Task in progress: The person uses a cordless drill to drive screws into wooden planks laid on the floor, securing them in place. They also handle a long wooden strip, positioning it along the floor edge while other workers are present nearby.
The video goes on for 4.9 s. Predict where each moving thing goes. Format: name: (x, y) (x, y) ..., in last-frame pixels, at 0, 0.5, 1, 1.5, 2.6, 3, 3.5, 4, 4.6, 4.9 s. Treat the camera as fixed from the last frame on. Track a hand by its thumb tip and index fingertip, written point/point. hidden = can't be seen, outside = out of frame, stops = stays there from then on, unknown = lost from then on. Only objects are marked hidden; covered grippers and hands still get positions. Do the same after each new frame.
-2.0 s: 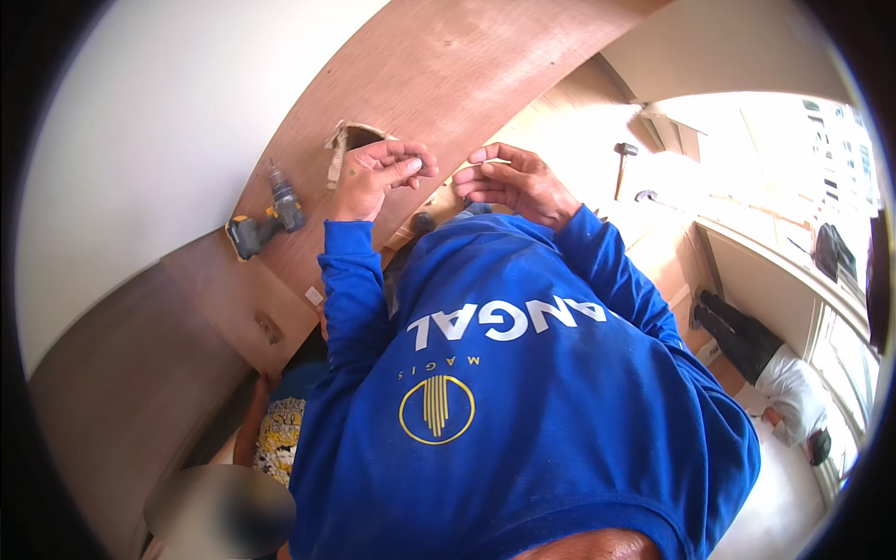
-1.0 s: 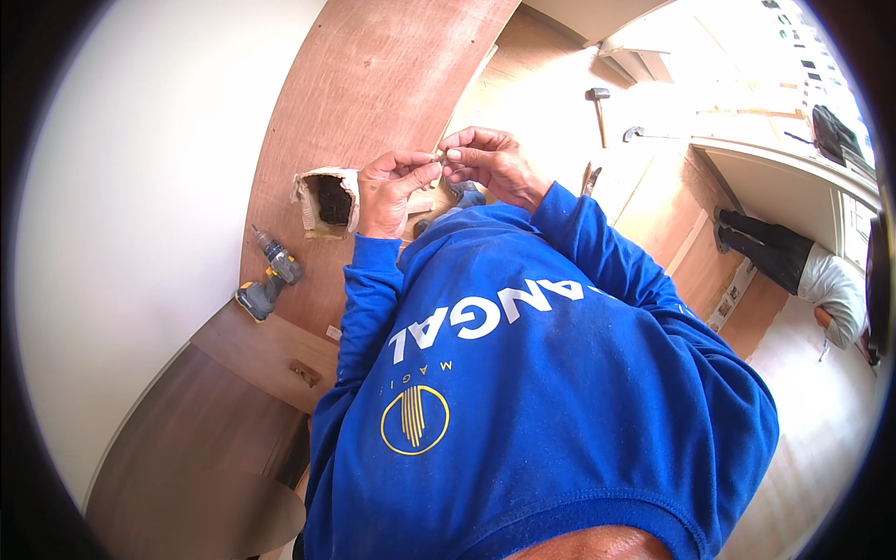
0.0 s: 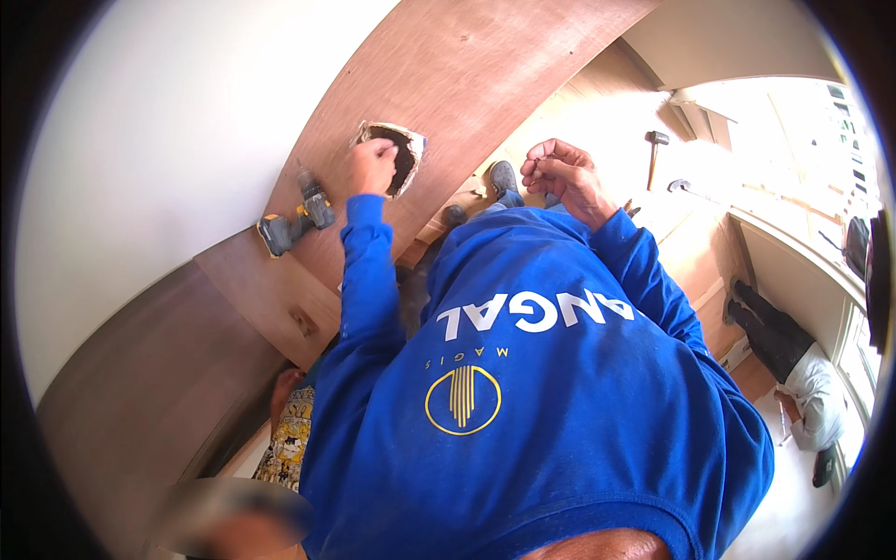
bunch of small screws: (533, 165) (544, 171) (536, 171) (532, 172) (530, 159) (534, 160) (532, 162) (524, 166) (511, 154) (521, 154)
left hand: (393, 153)/(389, 146) (401, 148)/(396, 150) (375, 157)/(380, 158) (377, 157)/(382, 157) (393, 160)/(387, 154) (396, 142)/(394, 140) (376, 157)/(377, 155) (386, 164)/(389, 160) (498, 154)/(502, 152) (509, 153)/(511, 153)
right hand: (540, 160)/(532, 157) (549, 164)/(540, 161) (541, 163)/(533, 161) (538, 163)/(532, 163) (537, 155)/(531, 149) (541, 155)/(537, 150) (539, 156)/(533, 150) (533, 160)/(526, 154) (523, 153)/(518, 147) (534, 151)/(527, 147)

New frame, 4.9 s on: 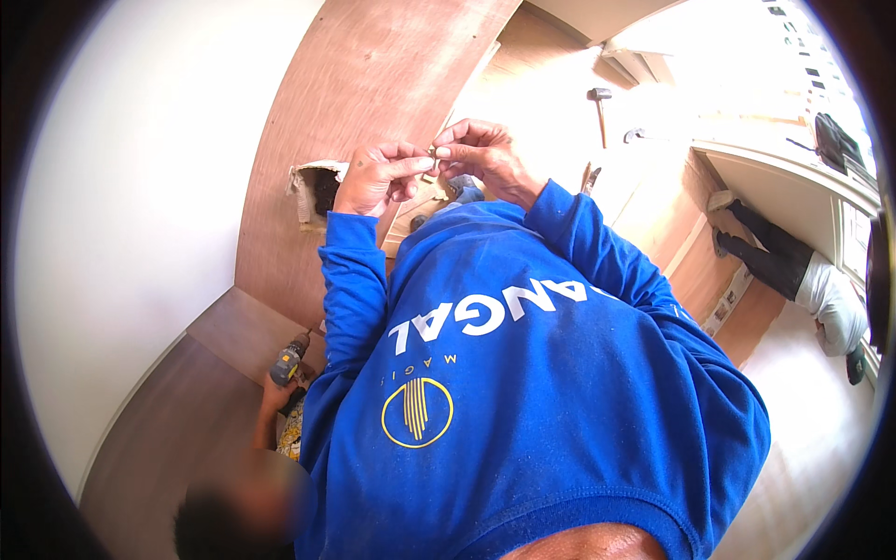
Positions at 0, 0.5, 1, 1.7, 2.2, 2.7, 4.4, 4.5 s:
bunch of small screws: (434, 155) (438, 157) (444, 163) (536, 139) (655, 134) (686, 146) (606, 306) (604, 307)
left hand: (421, 159)/(426, 158) (427, 159)/(431, 160) (437, 164)/(439, 165) (536, 135)/(531, 139) (660, 125)/(656, 126) (692, 141)/(687, 146) (602, 309)/(601, 306) (599, 311)/(599, 308)
right hand: (444, 149)/(438, 146) (448, 150)/(440, 148) (452, 161)/(442, 156) (541, 141)/(540, 145) (664, 147)/(657, 140) (686, 175)/(685, 170) (544, 306)/(547, 294) (531, 302)/(536, 291)

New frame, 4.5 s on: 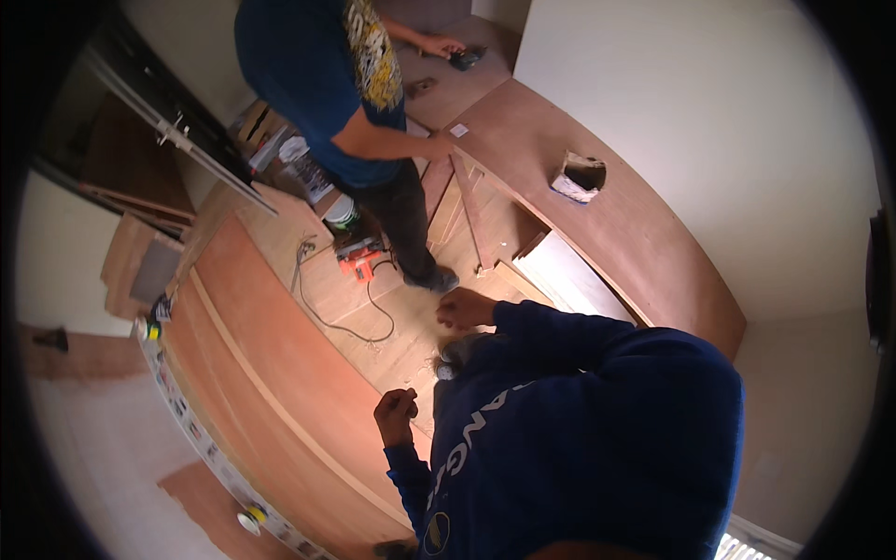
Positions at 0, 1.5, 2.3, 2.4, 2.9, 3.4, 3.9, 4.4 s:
grey and yellow cordless drill: (465, 57) (465, 57) (472, 60) (484, 62) (474, 58) (296, 118) (144, 196) (113, 209)
left hand: (409, 392)/(410, 392) (252, 335)/(256, 337) (264, 368)/(269, 375) (260, 371)/(267, 375) (258, 352)/(262, 356) (215, 310)/(221, 311) (173, 324)/(177, 323) (152, 280)/(156, 279)
right hand: (437, 319)/(442, 327) (351, 181)/(350, 190) (468, 66)/(482, 61) (478, 74)/(489, 61) (464, 58)/(471, 53) (306, 126)/(304, 125) (165, 206)/(166, 201) (140, 215)/(141, 213)

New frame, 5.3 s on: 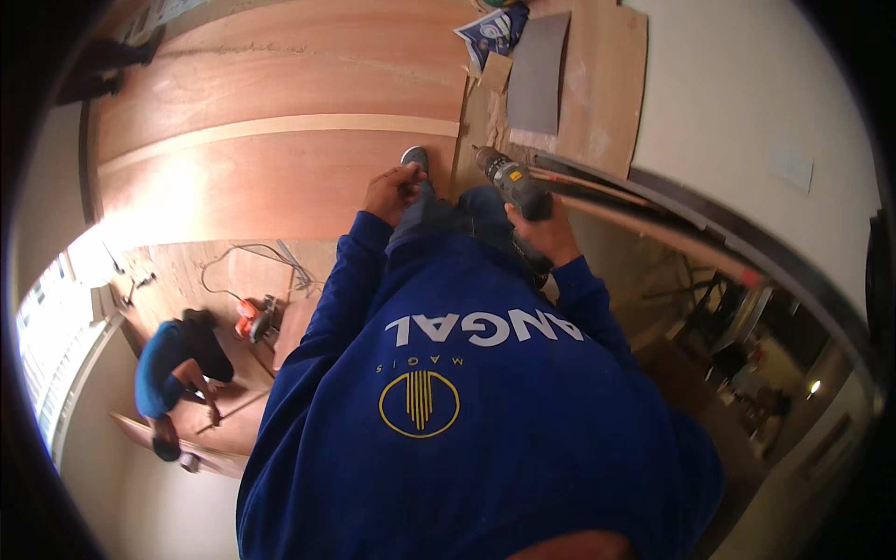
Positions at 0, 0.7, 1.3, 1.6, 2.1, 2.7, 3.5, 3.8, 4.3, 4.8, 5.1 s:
grey and yellow cordless drill: (518, 190) (518, 194) (412, 216) (385, 227) (367, 196) (373, 139) (370, 136) (376, 137) (382, 143) stops
bunch of small screws: (417, 171) (458, 202) (431, 217) (422, 218) (409, 174) (395, 139) (393, 137) (393, 139) (396, 145) (396, 145) (396, 153)
left hand: (407, 165)/(417, 167) (449, 201)/(458, 197) (423, 218)/(431, 214) (415, 221)/(422, 215) (401, 178)/(407, 170) (388, 144)/(391, 137) (387, 141)/(390, 136) (388, 143)/(391, 138) (392, 147)/(393, 143) (394, 147)/(396, 144) (393, 155)/(394, 150)
right hand: (508, 211)/(512, 197) (519, 166)/(521, 161) (472, 167)/(474, 161) (453, 170)/(454, 161) (439, 160)/(434, 153) (421, 129)/(415, 122) (410, 127)/(410, 124) (419, 128)/(414, 123) (425, 131)/(410, 126) (430, 132)/(412, 126) (423, 128)/(407, 124)

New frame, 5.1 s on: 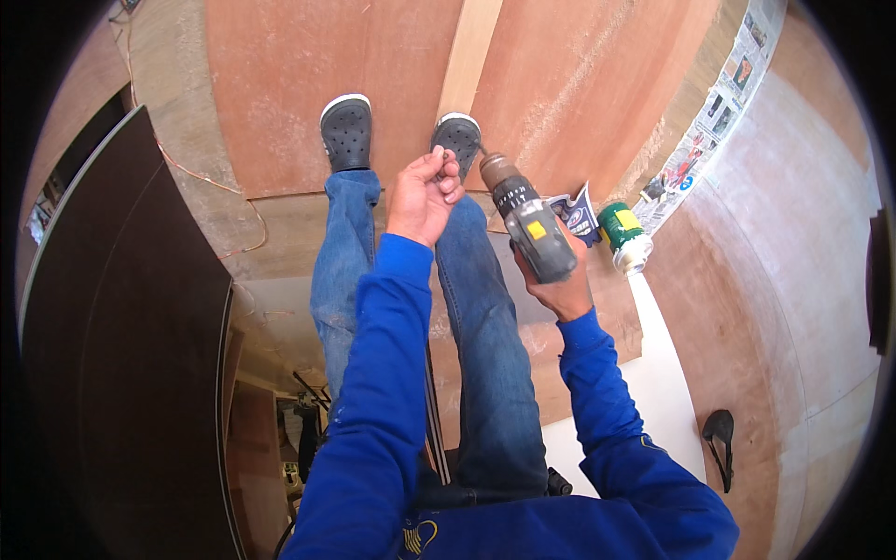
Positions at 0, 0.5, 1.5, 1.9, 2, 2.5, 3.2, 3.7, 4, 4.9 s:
grey and yellow cordless drill: (531, 227) (512, 240) (497, 246) (496, 246) (497, 238) (495, 175) (491, 139) (493, 134) stops
bunch of small screws: (441, 160) (443, 156) (442, 162) (443, 162) (446, 159) (462, 126) (463, 107) stops
left hand: (436, 150)/(447, 155) (434, 145)/(448, 150) (435, 151)/(446, 157) (438, 153)/(448, 159) (442, 151)/(451, 158) (458, 121)/(467, 123) (460, 102)/(463, 103) stops
right hand: (512, 253)/(525, 218) (495, 270)/(505, 230) (490, 273)/(508, 242) (490, 271)/(506, 238) (490, 267)/(505, 233) (493, 208)/(501, 174) (488, 159)/(493, 147) (490, 154)/(494, 143) stops

